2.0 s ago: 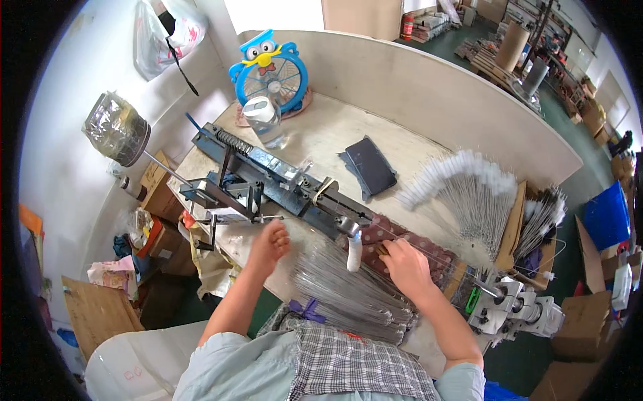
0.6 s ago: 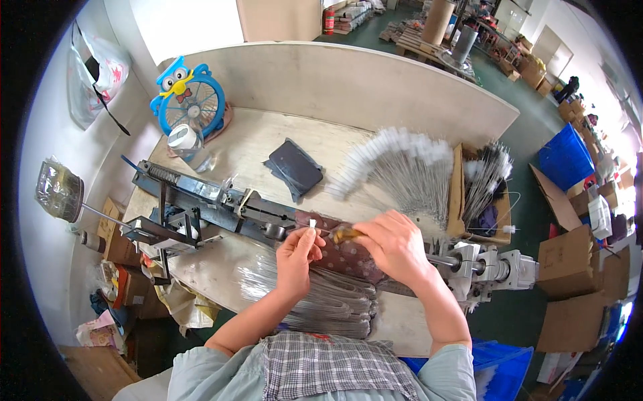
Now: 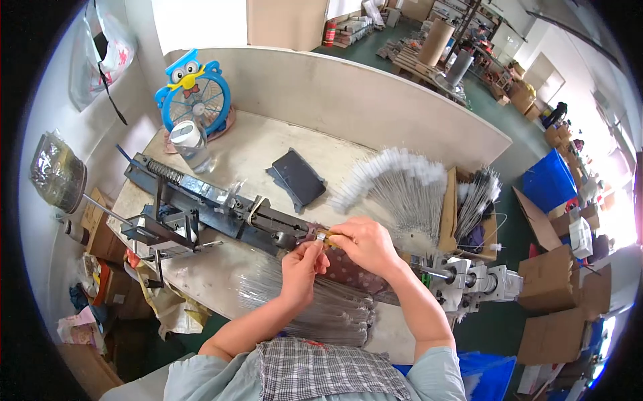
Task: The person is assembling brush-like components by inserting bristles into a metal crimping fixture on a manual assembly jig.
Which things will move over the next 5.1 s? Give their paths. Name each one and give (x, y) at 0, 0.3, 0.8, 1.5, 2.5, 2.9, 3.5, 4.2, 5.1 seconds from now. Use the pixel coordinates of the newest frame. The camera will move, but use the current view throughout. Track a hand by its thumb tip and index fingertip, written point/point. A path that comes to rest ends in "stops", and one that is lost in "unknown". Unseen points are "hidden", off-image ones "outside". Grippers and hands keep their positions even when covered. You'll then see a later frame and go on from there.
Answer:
small yellow brass tool: (330, 241) (329, 242) (324, 238) (318, 232) (321, 231) (323, 233) (325, 244) stops
white bristle tuft: (320, 238) (329, 240) (326, 237) (323, 242) (325, 241) (329, 243) (327, 241) (354, 243) (354, 243)
left hand: (317, 243)/(325, 248) (309, 236)/(328, 248) (310, 241)/(318, 242) (319, 243)/(319, 241) (319, 243)/(319, 239) (320, 244)/(320, 237) (302, 236)/(319, 235) (299, 259)/(301, 248) (233, 266)/(243, 260)
right hand: (335, 238)/(335, 231) (333, 238)/(332, 234) (328, 246)/(330, 233) (333, 251)/(330, 237) (334, 249)/(340, 232) (337, 252)/(337, 239) (341, 252)/(345, 237) (360, 279)/(362, 271) (380, 301)/(377, 296)

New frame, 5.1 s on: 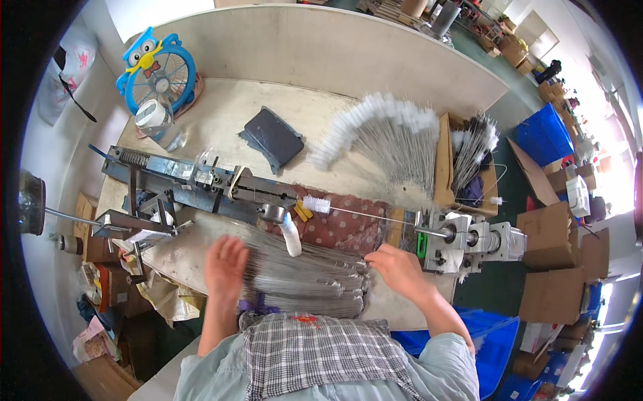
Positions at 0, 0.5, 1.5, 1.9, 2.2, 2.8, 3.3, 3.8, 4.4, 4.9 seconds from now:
white clamp lever handle: (290, 236) (250, 227) (228, 227) (238, 229) (288, 233) (290, 236) (283, 232) stops
thin metal brush wire: hidden (338, 265) (354, 216) (351, 215) (356, 209) (350, 212) (348, 214) (331, 207) stops
left hand: (215, 244)/(225, 236) (245, 210)/(258, 223) (346, 237)/(350, 221) (244, 235)/(254, 236) (293, 231)/(292, 245) (293, 234)/(294, 253) (300, 230)/(294, 226) (221, 231)/(218, 225) (182, 249)/(193, 245) (193, 226)/(202, 230)
right hand: (372, 264)/(370, 259) (384, 266)/(380, 260) (375, 219)/(376, 215) (283, 203)/(287, 201) (288, 203)/(293, 201) (285, 205)/(291, 202) (288, 209)/(288, 206) (310, 238)/(303, 232) (306, 212)/(308, 202) (312, 217)/(316, 207)

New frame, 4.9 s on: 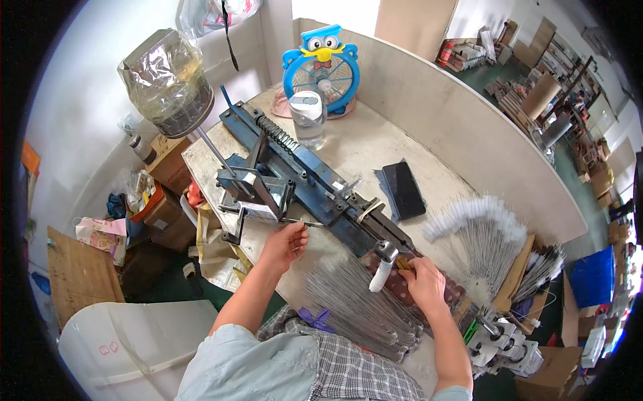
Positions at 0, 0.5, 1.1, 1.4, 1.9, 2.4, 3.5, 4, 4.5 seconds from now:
small yellow brass tool: (404, 265) (443, 272) (437, 290) (426, 261) (428, 263) hidden hidden (419, 273) (419, 273)
white bristle tuft: (300, 227) (389, 271) (409, 256) (412, 256) (414, 257) (410, 254) (415, 259) stops
left hand: (299, 222)/(303, 229) (382, 275)/(385, 279) (408, 263)/(411, 265) (408, 261)/(412, 267) (392, 248)/(411, 259) (407, 261)/(408, 260) (411, 262)/(413, 262) (387, 246)/(407, 261) (386, 269)/(391, 265)
right hand: (404, 272)/(411, 265) (448, 283)/(450, 273) (442, 294)/(446, 283) (424, 262)/(425, 259) (418, 265)/(427, 255) (419, 271)/(423, 261) (422, 275)/(431, 263) (423, 286)/(430, 278) (437, 308)/(441, 299)

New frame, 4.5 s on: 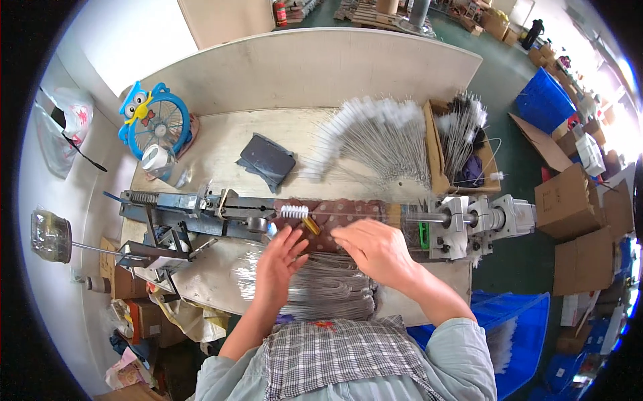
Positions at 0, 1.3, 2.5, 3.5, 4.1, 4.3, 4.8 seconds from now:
white clamp lever handle: (271, 231) (281, 243) (249, 246) (261, 244) (261, 242) (285, 244) (280, 241)
thin metal brush wire: hidden hidden (366, 224) (327, 220) (345, 214) (348, 215) (328, 217)
left hand: (276, 240)/(290, 231) (281, 228)/(290, 234) (372, 209)/(374, 194) (292, 260)/(295, 254) (243, 226)/(275, 229) (293, 238)/(284, 249) (297, 238)/(294, 234)
right hand: (344, 243)/(338, 233) (385, 274)/(379, 268) (386, 229)/(386, 225) (297, 226)/(297, 220) (283, 215)/(287, 214) (286, 214)/(290, 212) (315, 240)/(310, 235)

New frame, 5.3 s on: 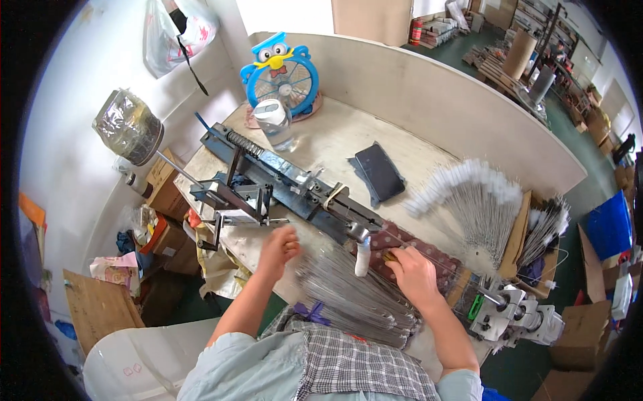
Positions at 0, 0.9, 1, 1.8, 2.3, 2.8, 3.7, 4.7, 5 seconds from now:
small yellow brass tool: (390, 258) (428, 258) (430, 260) (401, 243) (398, 240) (401, 239) (392, 229) stops
white bristle tuft: hidden (415, 250) (418, 254) (394, 233) (395, 231) (399, 235) (389, 234) (396, 238) (396, 238)
left hand: (294, 226)/(295, 233) (402, 254)/(407, 258) (407, 254)/(412, 258) (386, 240)/(392, 249) (373, 234)/(385, 240) (388, 240)/(389, 238) (373, 235)/(387, 234) (387, 240)/(390, 237) (390, 242)/(392, 236)
right hand: (390, 265)/(395, 254) (436, 264)/(438, 255) (436, 265)/(438, 256) (404, 239)/(407, 237) (393, 242)/(401, 229) (408, 253)/(410, 242) (394, 248)/(397, 233) (401, 249)/(405, 237) (403, 251)/(407, 240)

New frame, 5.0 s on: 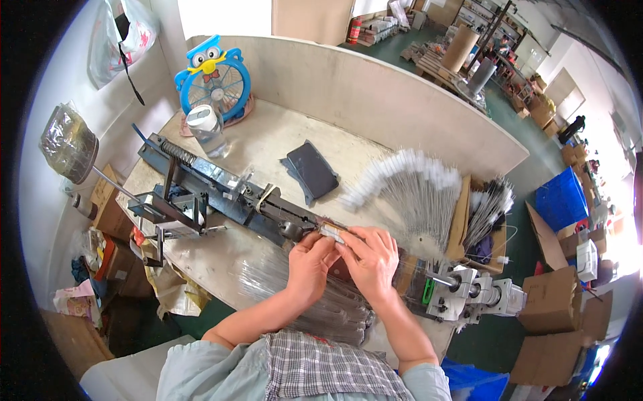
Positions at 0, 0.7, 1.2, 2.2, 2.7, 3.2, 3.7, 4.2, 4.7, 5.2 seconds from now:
white clamp lever handle: (314, 255) (314, 255) (314, 255) (314, 255) (273, 235) (268, 234) (268, 234) (269, 236) (315, 258) (309, 254)
small yellow brass tool: (331, 228) (329, 236) (329, 236) (329, 236) (329, 236) (329, 236) (329, 236) (329, 236) (329, 236) (314, 238)
white bristle tuft: (332, 234) (341, 235) (341, 235) (341, 235) (341, 235) (338, 258) hidden hidden hidden hidden
thin metal brush wire: (381, 247) (381, 247) (381, 247) (381, 247) (381, 247) (388, 260) hidden hidden hidden hidden
thin metal brush wire: hidden hidden hidden hidden (336, 290) (421, 190) (374, 247) (375, 251) (399, 257) (399, 257)
left hand: (328, 238)/(330, 232) (292, 228)/(329, 232) (271, 250)/(277, 243) (235, 251)/(244, 244) (263, 224)/(289, 244) (390, 267)/(393, 255) (374, 256)/(380, 242) (262, 226)/(281, 239) (314, 251)/(312, 255) (306, 256)/(296, 245)
right hand: (343, 246)/(345, 234) (356, 259)/(359, 248) (342, 300)/(337, 294) (374, 293)/(373, 288) (386, 297)/(382, 285) (434, 248)/(432, 241) (379, 251)/(379, 249) (315, 230)/(319, 228) (340, 235)/(338, 225) (317, 248)/(319, 231)

